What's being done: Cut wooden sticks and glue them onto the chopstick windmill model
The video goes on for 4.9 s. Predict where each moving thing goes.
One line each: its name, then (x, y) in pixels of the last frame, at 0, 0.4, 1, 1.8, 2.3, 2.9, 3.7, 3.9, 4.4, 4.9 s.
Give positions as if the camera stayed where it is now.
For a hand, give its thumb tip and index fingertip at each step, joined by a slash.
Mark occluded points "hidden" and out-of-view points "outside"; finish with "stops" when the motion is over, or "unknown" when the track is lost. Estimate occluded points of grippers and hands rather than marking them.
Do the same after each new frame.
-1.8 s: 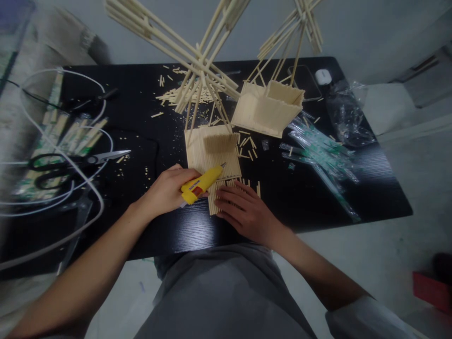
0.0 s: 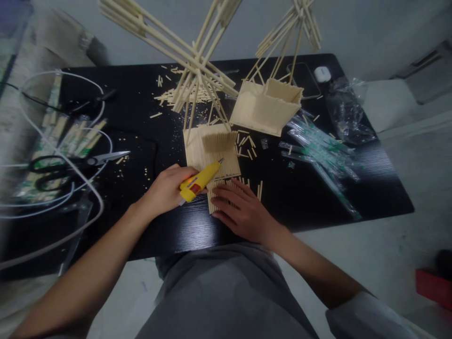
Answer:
right hand: (215, 213)/(210, 204) (215, 212)/(209, 205) (215, 211)/(209, 205) (215, 212)/(210, 203) (214, 216)/(213, 202) (232, 211)/(226, 202) (232, 208)/(223, 199) stops

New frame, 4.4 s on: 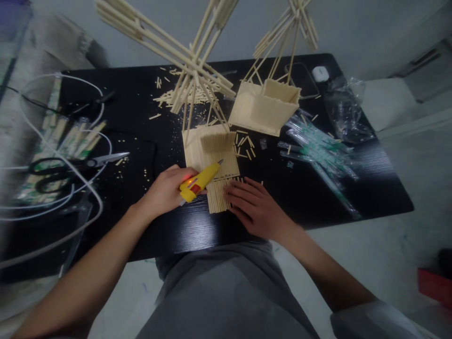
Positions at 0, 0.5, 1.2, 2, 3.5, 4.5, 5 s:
left hand: (207, 190)/(198, 184) (207, 191)/(198, 184) (198, 181)/(196, 178) (202, 183)/(197, 180) stops
right hand: (233, 207)/(219, 197) (232, 209)/(222, 198) (232, 210)/(221, 180) (233, 209)/(225, 174) (236, 209)/(224, 183) (238, 210)/(225, 187) (238, 208)/(225, 187)

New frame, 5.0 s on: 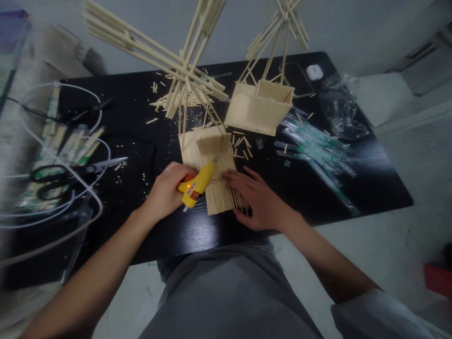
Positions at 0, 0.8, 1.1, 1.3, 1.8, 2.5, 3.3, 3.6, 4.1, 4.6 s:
right hand: (236, 209)/(222, 188) (248, 204)/(245, 194) (242, 210)/(236, 200) (240, 209)/(233, 199) (239, 207)/(231, 195) (238, 205)/(230, 193) (238, 203)/(231, 190) stops

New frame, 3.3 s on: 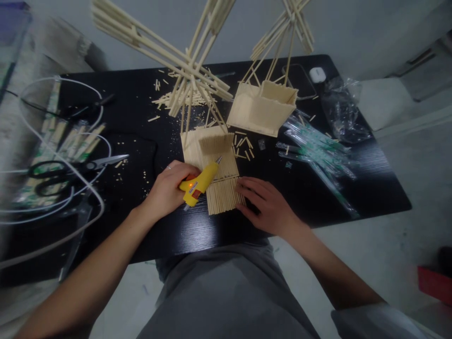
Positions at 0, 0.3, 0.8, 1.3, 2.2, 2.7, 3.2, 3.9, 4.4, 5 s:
yellow hot glue gun: (199, 182) (199, 182) (199, 182) (199, 182) (191, 177) (169, 169) (173, 170) (180, 170) (181, 171) (185, 172)
small bunch of cut wooden sticks: hidden hidden hidden hidden (247, 185) (259, 187) stops
left hand: (204, 185)/(199, 181) (203, 185)/(199, 181) (204, 185)/(199, 181) (203, 185)/(199, 180) (193, 178)/(192, 176) (184, 166)/(179, 169) (181, 169)/(177, 172) (185, 172)/(180, 176) (187, 173)/(180, 178) (185, 176)/(184, 178)
right hand: (239, 204)/(233, 190) (239, 202)/(233, 190) (238, 202)/(234, 190) (237, 202)/(235, 189) (249, 193)/(239, 186) (210, 208)/(223, 187) (225, 200)/(230, 186) (235, 194)/(228, 179) (234, 195)/(228, 180) (225, 199)/(230, 181)

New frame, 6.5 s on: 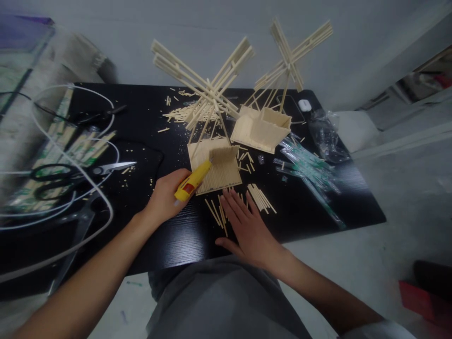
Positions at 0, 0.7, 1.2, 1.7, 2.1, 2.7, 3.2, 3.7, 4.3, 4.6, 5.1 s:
right hand: (213, 241)/(218, 198) (206, 216)/(203, 193) (218, 230)/(206, 222) (216, 224)/(207, 212) (225, 224)/(213, 217) (217, 221)/(209, 216) (216, 223)/(211, 215) (218, 222)/(211, 215) (215, 224)/(212, 213) (220, 217)/(217, 210) (259, 193)/(253, 205)

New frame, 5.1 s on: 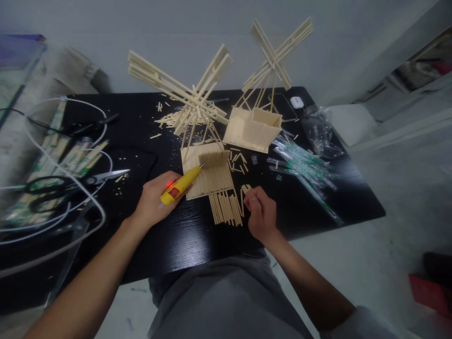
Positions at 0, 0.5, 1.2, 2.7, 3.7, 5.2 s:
right hand: (252, 194)/(246, 206) (244, 191)/(240, 191) (244, 193)/(243, 194) (243, 195)/(241, 200) (240, 195)/(238, 196) (233, 199)/(233, 200)

